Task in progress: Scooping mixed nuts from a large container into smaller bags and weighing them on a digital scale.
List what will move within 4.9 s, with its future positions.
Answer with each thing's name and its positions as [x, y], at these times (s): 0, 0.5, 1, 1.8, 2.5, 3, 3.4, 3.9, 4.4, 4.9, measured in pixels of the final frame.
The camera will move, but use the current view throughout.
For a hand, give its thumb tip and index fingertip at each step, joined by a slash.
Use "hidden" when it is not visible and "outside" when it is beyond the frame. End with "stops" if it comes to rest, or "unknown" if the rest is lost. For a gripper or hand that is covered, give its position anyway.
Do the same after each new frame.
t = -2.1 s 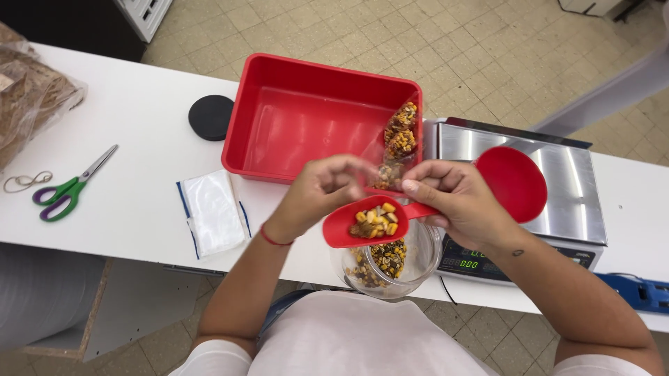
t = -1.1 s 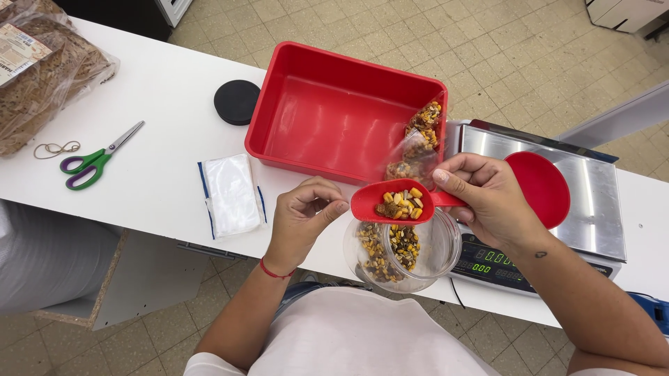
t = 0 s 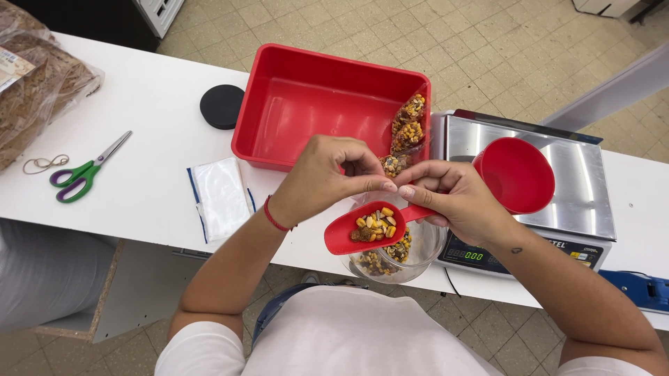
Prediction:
red plastic scoop: [374, 226] [379, 242] [400, 244] [390, 155] [467, 124] [356, 250] [362, 250] [342, 231] [335, 264] [355, 262]
clear plastic jar: [393, 249] [393, 249] [393, 249] [393, 249] [393, 249] [393, 249] [366, 240] [347, 258] stops
small clear plastic bag: [389, 196] [379, 197] [386, 194] [375, 171] [341, 172] [349, 181] [388, 188] [401, 215] stops
left hand: [393, 188]/[383, 179] [393, 180]/[394, 167] [376, 199]/[377, 195] [366, 168]/[359, 173] [350, 173]/[347, 170] [357, 182]/[354, 180] [390, 193]/[387, 189] [408, 216]/[405, 210] [410, 209]/[406, 204] [409, 206]/[405, 202]
right hand: [404, 193]/[398, 184] [400, 199]/[394, 189] [424, 202]/[413, 179] [408, 138]/[418, 112] [507, 135]/[518, 108] [373, 252]/[366, 252] [392, 248]/[377, 244] [374, 256]/[359, 235] [362, 274]/[349, 269] [390, 262]/[384, 248]

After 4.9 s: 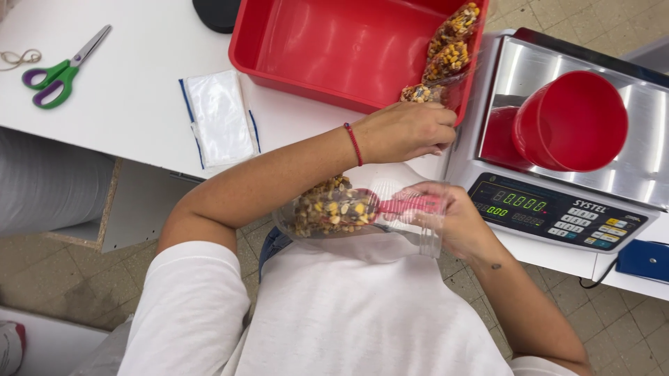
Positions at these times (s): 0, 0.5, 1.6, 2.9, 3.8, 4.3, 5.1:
red plastic scoop: [366, 208] [432, 213] [513, 177] [487, 191] [479, 172] [515, 154] [351, 226]
clear plastic jar: [355, 209] [371, 206] [372, 221] [376, 214] [368, 218] [361, 219] [358, 223]
small clear plastic bag: [431, 159] [420, 156] [416, 168] [426, 176] [435, 176] [423, 165] [426, 176]
left hand: [438, 152]/[435, 146] [439, 149]/[440, 143] [436, 159]/[431, 156] [433, 175]/[435, 175] [424, 172]/[431, 175] [415, 159]/[422, 162] [425, 169]/[430, 170]
right hand: [406, 212]/[400, 196] [483, 191]/[484, 187] [569, 175]/[574, 171] [538, 203]/[544, 203] [519, 165]/[526, 159] [554, 155]/[568, 145] [374, 236]/[365, 230]

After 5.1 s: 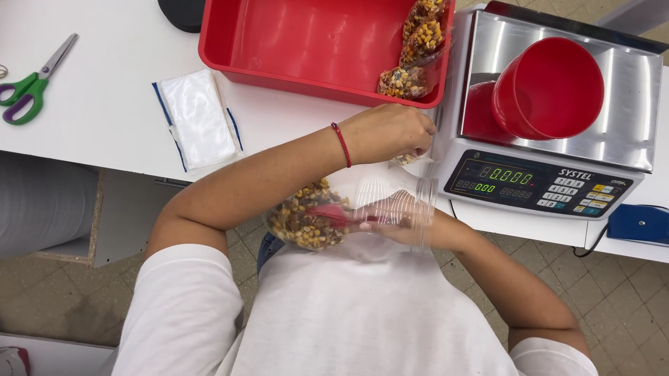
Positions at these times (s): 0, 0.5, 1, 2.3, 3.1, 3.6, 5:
red plastic scoop: [340, 215] [389, 207] [435, 199] [502, 167] [607, 186] [554, 199] [350, 210]
clear plastic jar: [347, 212] [349, 206] [350, 202] [343, 204] [343, 192] [348, 185] [357, 206]
small clear plastic bag: [412, 160] [409, 156] [402, 150] [406, 143] [555, 139] [542, 114] [547, 117]
left hand: [410, 153]/[415, 153] [413, 151]/[416, 151] [412, 145]/[415, 145] [399, 148]/[408, 148] [386, 126]/[404, 164] [350, 159]/[412, 168] [434, 197]/[438, 204]
right hand: [363, 223]/[354, 218] [428, 209]/[426, 197] [481, 180]/[483, 174] [513, 137]/[519, 120] [612, 138]/[627, 136] [563, 146]/[568, 144] [372, 226]/[368, 206]

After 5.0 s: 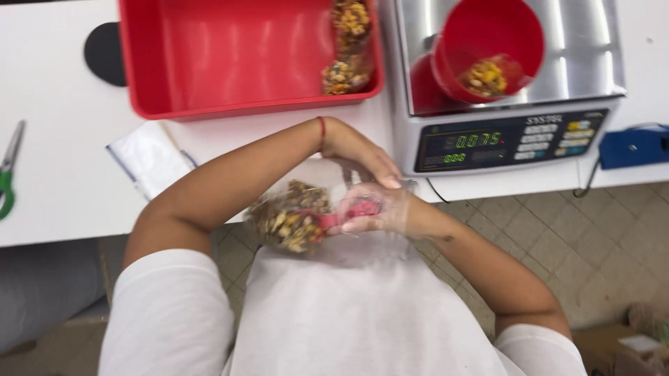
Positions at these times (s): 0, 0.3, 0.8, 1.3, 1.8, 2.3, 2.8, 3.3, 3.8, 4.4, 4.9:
red plastic scoop: [319, 225] [348, 223] [389, 203] [417, 182] [470, 158] [579, 173] [578, 148] [573, 130] [581, 108] [588, 101] [582, 109]
clear plastic jar: [329, 216] [325, 210] [325, 207] [330, 193] [318, 172] [333, 146] stops
small clear plastic bag: [489, 76] [489, 76] [489, 76] [489, 76] [489, 76] [489, 76] [501, 81] stops
left hand: [396, 192]/[410, 191] [388, 186]/[404, 189] [377, 178]/[395, 182] [340, 177]/[396, 163] [291, 128]/[357, 130] [387, 107]/[401, 107] [477, 71]/[501, 80] [464, 64]/[500, 75] [469, 75]/[514, 84] [495, 86]/[494, 82] [493, 84]/[493, 82]
right hand: [344, 235]/[337, 215] [383, 216]/[384, 198] [442, 174]/[439, 173] [480, 156]/[474, 157] [544, 168]/[536, 160] [640, 212]/[634, 203] [651, 191]/[637, 181] [643, 172]/[634, 165] [639, 134]/[647, 132] [637, 119]/[654, 115] [651, 135]/[644, 132]

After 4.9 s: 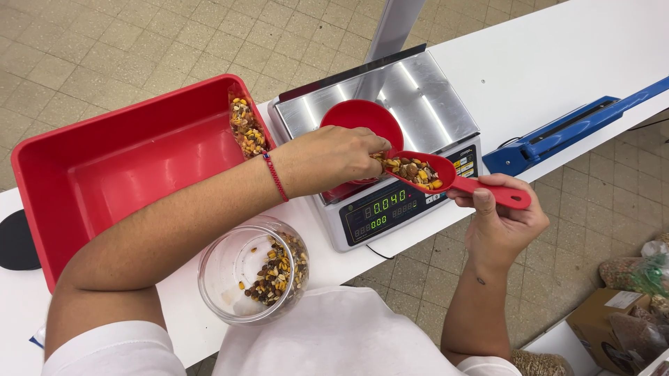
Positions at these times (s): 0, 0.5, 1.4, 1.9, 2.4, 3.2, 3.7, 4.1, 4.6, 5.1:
red plastic scoop: [435, 174] [449, 178] [476, 191] [519, 202] [457, 181] [432, 172] [462, 178] [484, 182] [468, 168] [469, 174]
small clear plastic bag: [372, 169] [371, 158] [374, 163] [376, 161] [376, 161] [377, 172] [371, 163] [371, 163] [371, 173] [341, 97]
left hand: [365, 175]/[365, 172] [366, 169]/[372, 160] [359, 165]/[372, 168] [304, 129]/[303, 132] [347, 158]/[352, 165] [366, 173]/[360, 177] [358, 153]/[351, 140] [349, 148]/[340, 142] [377, 203]/[374, 166] [330, 75]/[319, 85]
right hand: [483, 184]/[483, 178] [512, 195]/[499, 186] [540, 215]/[525, 204] [584, 239]/[569, 224] [525, 209]/[514, 193] [474, 189]/[480, 174] [532, 202]/[517, 186] [558, 207]/[536, 191] [540, 188]/[519, 173] [536, 192]/[515, 181]

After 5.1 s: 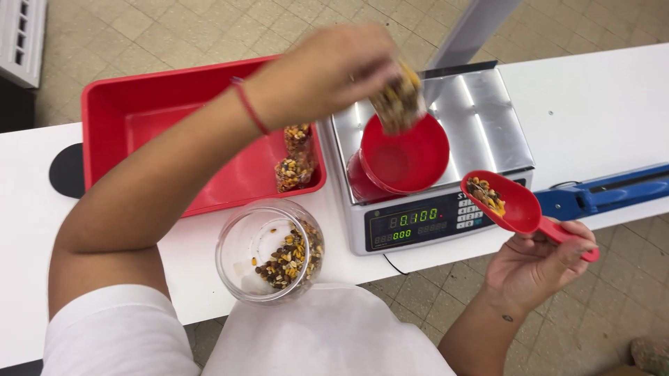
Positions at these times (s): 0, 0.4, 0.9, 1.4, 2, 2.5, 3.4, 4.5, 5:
red plastic scoop: [514, 209] [480, 206] [468, 206] [457, 211] [341, 229] [313, 293] [191, 259] [104, 299] [104, 299]
small clear plastic bag: [397, 99] [258, 84] [291, 81] [282, 87] stops
small clear plastic bag: hidden hidden hidden hidden hidden hidden [76, 284] [65, 353] [88, 332]
left hand: [392, 74]/[377, 82] [256, 54]/[246, 68] [288, 62]/[281, 68] [254, 82]/[242, 82] [116, 310]/[111, 294] [110, 282]/[126, 280] [81, 271]/[81, 274] outside/[30, 344] [16, 322]/[46, 320]
right hand: [589, 248]/[566, 229] [554, 235]/[535, 220] [538, 230]/[522, 218] [527, 237]/[511, 224] [374, 213]/[370, 207] [340, 294]/[340, 278] [215, 290]/[225, 272] [115, 343]/[123, 344] [131, 340]/[132, 347]

